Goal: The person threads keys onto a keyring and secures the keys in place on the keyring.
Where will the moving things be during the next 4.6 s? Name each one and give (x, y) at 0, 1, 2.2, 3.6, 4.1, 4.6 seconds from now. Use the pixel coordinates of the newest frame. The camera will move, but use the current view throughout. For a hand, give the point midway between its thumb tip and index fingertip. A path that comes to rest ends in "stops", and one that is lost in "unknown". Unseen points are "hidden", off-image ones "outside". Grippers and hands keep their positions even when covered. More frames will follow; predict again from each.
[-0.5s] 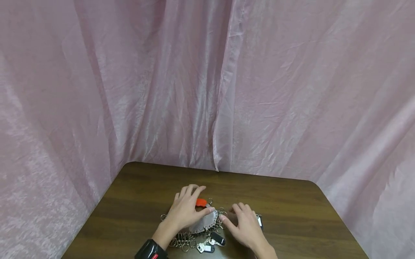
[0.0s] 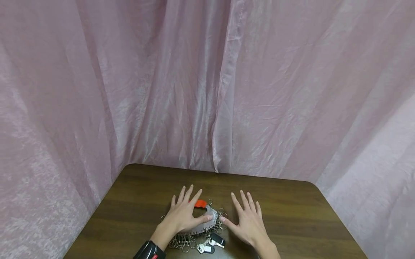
key with black tag: (257, 222) (257, 222) (258, 225) (261, 223) (242, 223) (220, 226)
left hand: (205, 201) (223, 212) (221, 222) (220, 220) (213, 217) (211, 211)
right hand: (225, 204) (244, 210) (258, 218) (255, 209) (237, 214) (217, 215)

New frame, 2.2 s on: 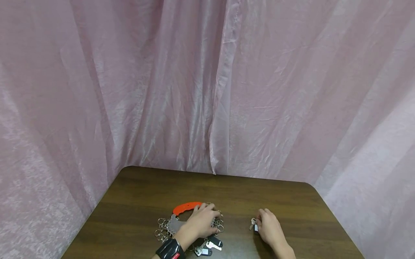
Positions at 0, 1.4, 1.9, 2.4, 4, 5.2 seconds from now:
key with black tag: (255, 226) (258, 225) (240, 225) (217, 228) hidden (216, 229)
left hand: (219, 224) (217, 222) (210, 219) (209, 213) (208, 223) (207, 224)
right hand: (255, 220) (252, 210) (234, 215) (214, 217) unknown

